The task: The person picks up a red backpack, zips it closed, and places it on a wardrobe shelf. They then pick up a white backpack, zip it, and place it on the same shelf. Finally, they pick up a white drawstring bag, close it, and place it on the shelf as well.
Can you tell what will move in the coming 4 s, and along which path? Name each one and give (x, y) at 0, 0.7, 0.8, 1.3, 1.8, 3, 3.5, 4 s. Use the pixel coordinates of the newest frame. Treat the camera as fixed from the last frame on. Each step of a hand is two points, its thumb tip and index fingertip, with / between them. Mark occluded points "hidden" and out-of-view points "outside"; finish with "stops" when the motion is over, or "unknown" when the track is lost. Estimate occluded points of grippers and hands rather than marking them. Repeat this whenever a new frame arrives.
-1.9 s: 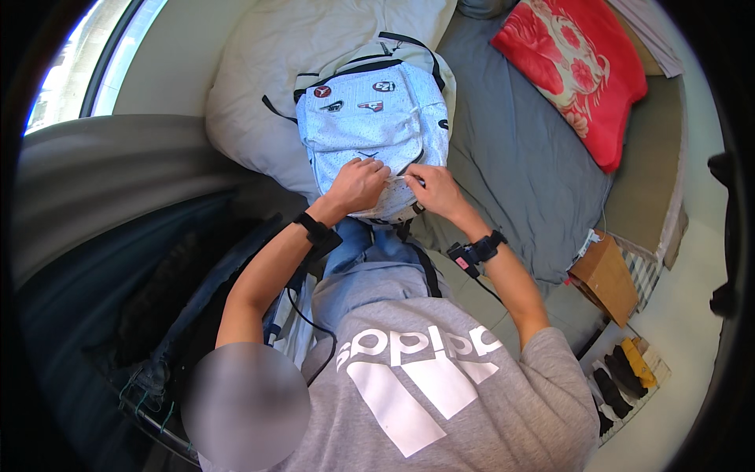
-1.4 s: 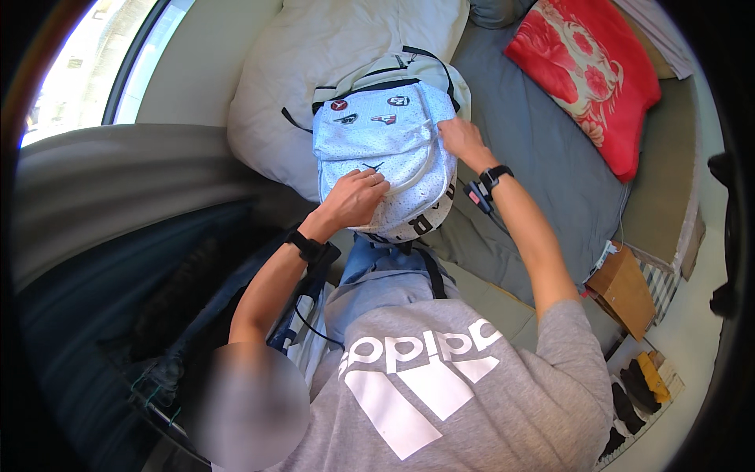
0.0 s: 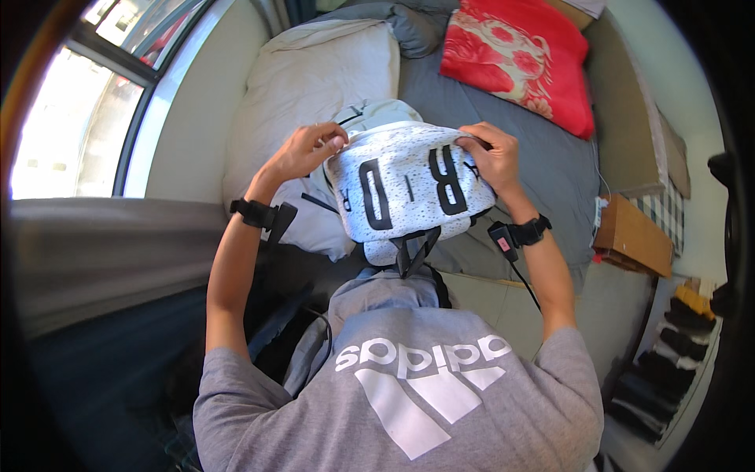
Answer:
white speckled backpack with black lettering: (409, 186) (473, 217) (475, 220) (485, 226) (485, 261) (600, 424) outside hidden
left hand: (345, 141)/(347, 138) (446, 137)/(444, 136) (454, 139)/(451, 141) (487, 144)/(481, 147) (521, 194)/(513, 193) (574, 356)/(580, 366) (633, 411)/(614, 436) unknown
right hand: (457, 140)/(460, 131) (553, 229)/(559, 227) (553, 236)/(556, 233) (552, 263)/(554, 262) (502, 321)/(516, 315) outside unknown

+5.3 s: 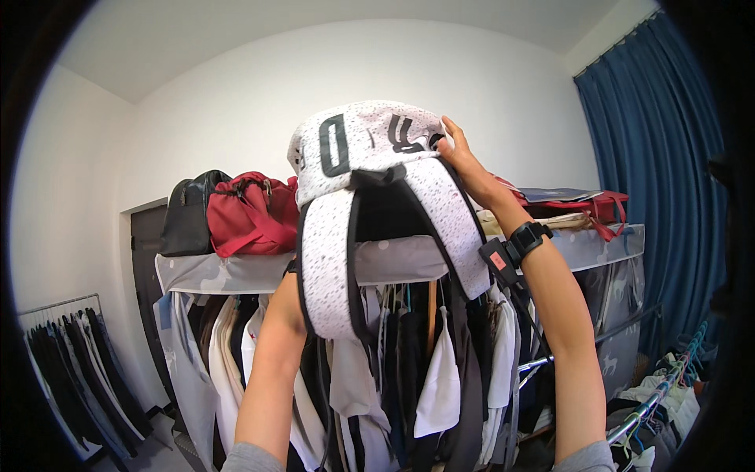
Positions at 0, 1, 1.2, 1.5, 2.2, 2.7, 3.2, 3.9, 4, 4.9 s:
white speckled backpack with black lettering: (377, 183) (370, 219) (372, 219) (371, 193) (373, 154) (377, 203) (381, 248) (386, 264) (387, 264) (390, 240)
left hand: (321, 187)/(344, 183) (286, 183)/(322, 202) (298, 186)/(330, 203) (302, 174)/(322, 179) (281, 98)/(301, 94) (327, 165)/(338, 162) (333, 217)/(337, 226) (325, 253)/(330, 250) (324, 253)/(327, 252) (333, 238)/(333, 243)
right hand: (437, 141)/(443, 122) (429, 184)/(422, 215) (436, 181)/(424, 205) (426, 156)/(431, 154) (419, 86)/(421, 60) (412, 173)/(424, 146) (420, 229)/(436, 214) (463, 247)/(473, 242) (467, 250)/(481, 248) (454, 243)/(459, 247)

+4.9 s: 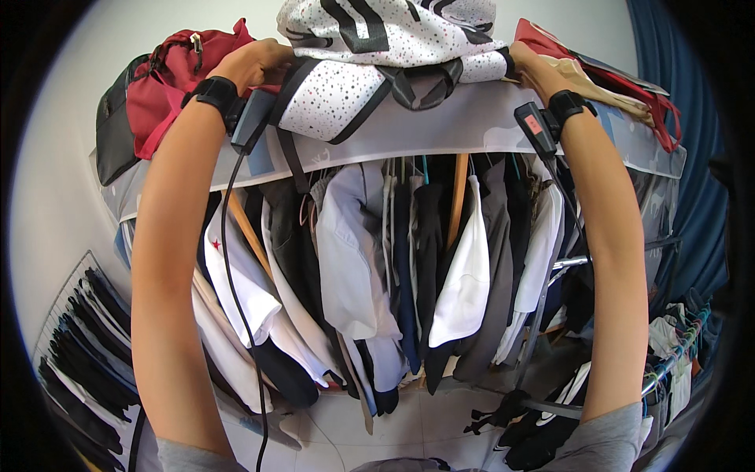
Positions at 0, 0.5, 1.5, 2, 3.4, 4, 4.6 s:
white speckled backpack with black lettering: (387, 50) (387, 58) (387, 47) (369, 48) (414, 58) (414, 58) hidden
left hand: (293, 58)/(296, 65) (276, 93)/(298, 79) (293, 87)/(301, 84) (275, 59)/(281, 61) (367, 4)/outside (690, 365)/(701, 348) unknown
right hand: (487, 61)/(494, 67) (503, 48)/(501, 48) outside outside (570, 54)/(576, 67) unknown

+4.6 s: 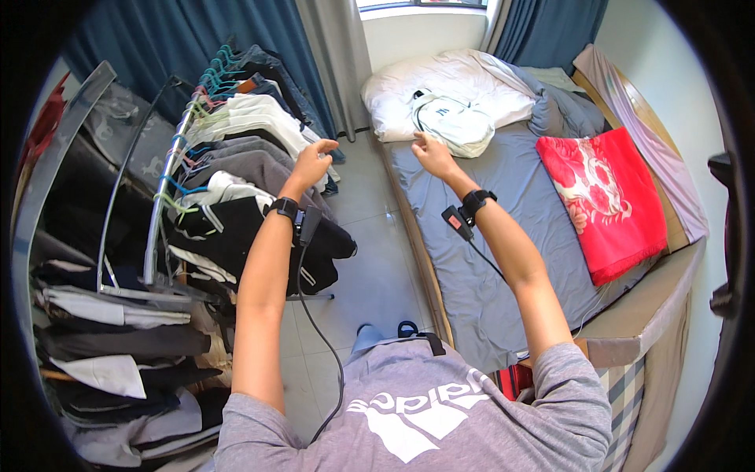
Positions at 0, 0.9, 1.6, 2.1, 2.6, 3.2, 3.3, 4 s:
cream backpack with NY logo and black zipper: (454, 123) (454, 123) (454, 123) (454, 123) (455, 123) (462, 101) (464, 100) (452, 127)
left hand: (327, 157)/(335, 143) (383, 141)/(388, 140) (404, 111)/(407, 114) (411, 116)/(411, 116) (417, 116)/(422, 119) (429, 103)/(430, 106) (432, 101)/(432, 101) (436, 128)/(450, 132)
right hand: (412, 146)/(414, 133) (432, 150)/(435, 149) (432, 133)/(432, 135) (418, 124)/(419, 125) (423, 114)/(427, 114) (447, 98)/(448, 101) (452, 94)/(454, 97) (473, 108)/(474, 112)

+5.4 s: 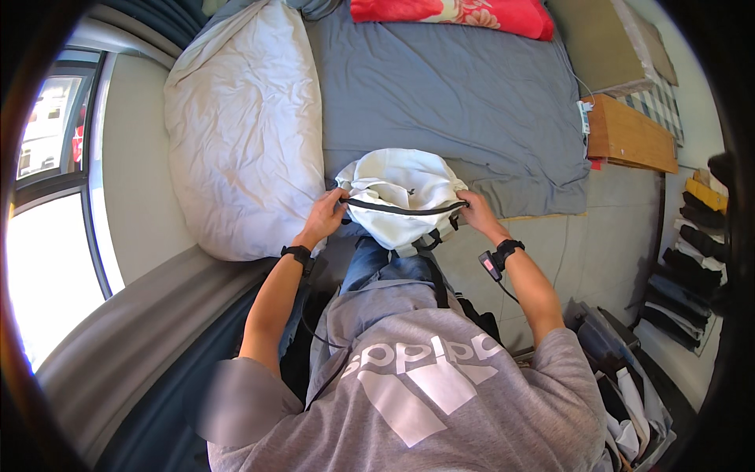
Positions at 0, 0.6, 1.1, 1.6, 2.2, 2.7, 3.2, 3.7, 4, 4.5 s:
cream backpack with NY logo and black zipper: (403, 198) (440, 195) (546, 221) (608, 272) (625, 329) (617, 370) (611, 388) (625, 415) (620, 435) (624, 468)
left hand: (343, 207)/(347, 198) (371, 170)/(380, 160) (557, 184)/(556, 173) (650, 240)/(637, 240) (650, 300)/(650, 308) (643, 361)/(639, 362) (634, 399)/(628, 403) (643, 411)/(637, 414) (624, 409)/(622, 408) (591, 448)/(580, 449)
right hand: (460, 207)/(457, 198) (518, 206)/(519, 197) (608, 260)/(608, 256) (621, 323)/(628, 314) (622, 370)/(628, 365) (597, 395)/(604, 398) (587, 380)/(588, 392) (597, 436)/(594, 438) (600, 463)/(600, 462) outside

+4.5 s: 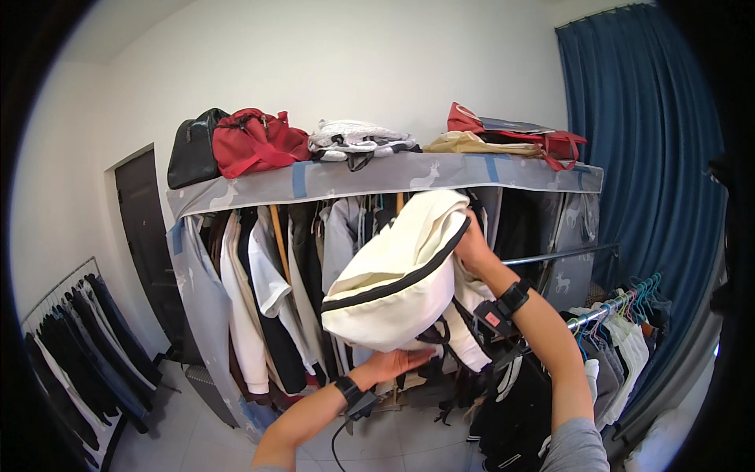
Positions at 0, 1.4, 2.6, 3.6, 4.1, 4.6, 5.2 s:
cream backpack with NY logo and black zipper: (399, 277) (448, 108) (447, 110) (435, 99) (424, 119) (421, 121) (418, 128)
left hand: (404, 334)/(425, 339) (402, 96)/(391, 85) (403, 114)/(394, 102) (398, 116)/(388, 105) (376, 122)/(362, 120) (382, 106)/(379, 95) (397, 118)/(393, 109)
right hand: (443, 224)/(438, 212) (517, 103)/(514, 89) (483, 197)/(483, 178) (458, 111)/(458, 102) (459, 136)/(459, 124) (469, 118)/(470, 105) (439, 123)/(442, 116)

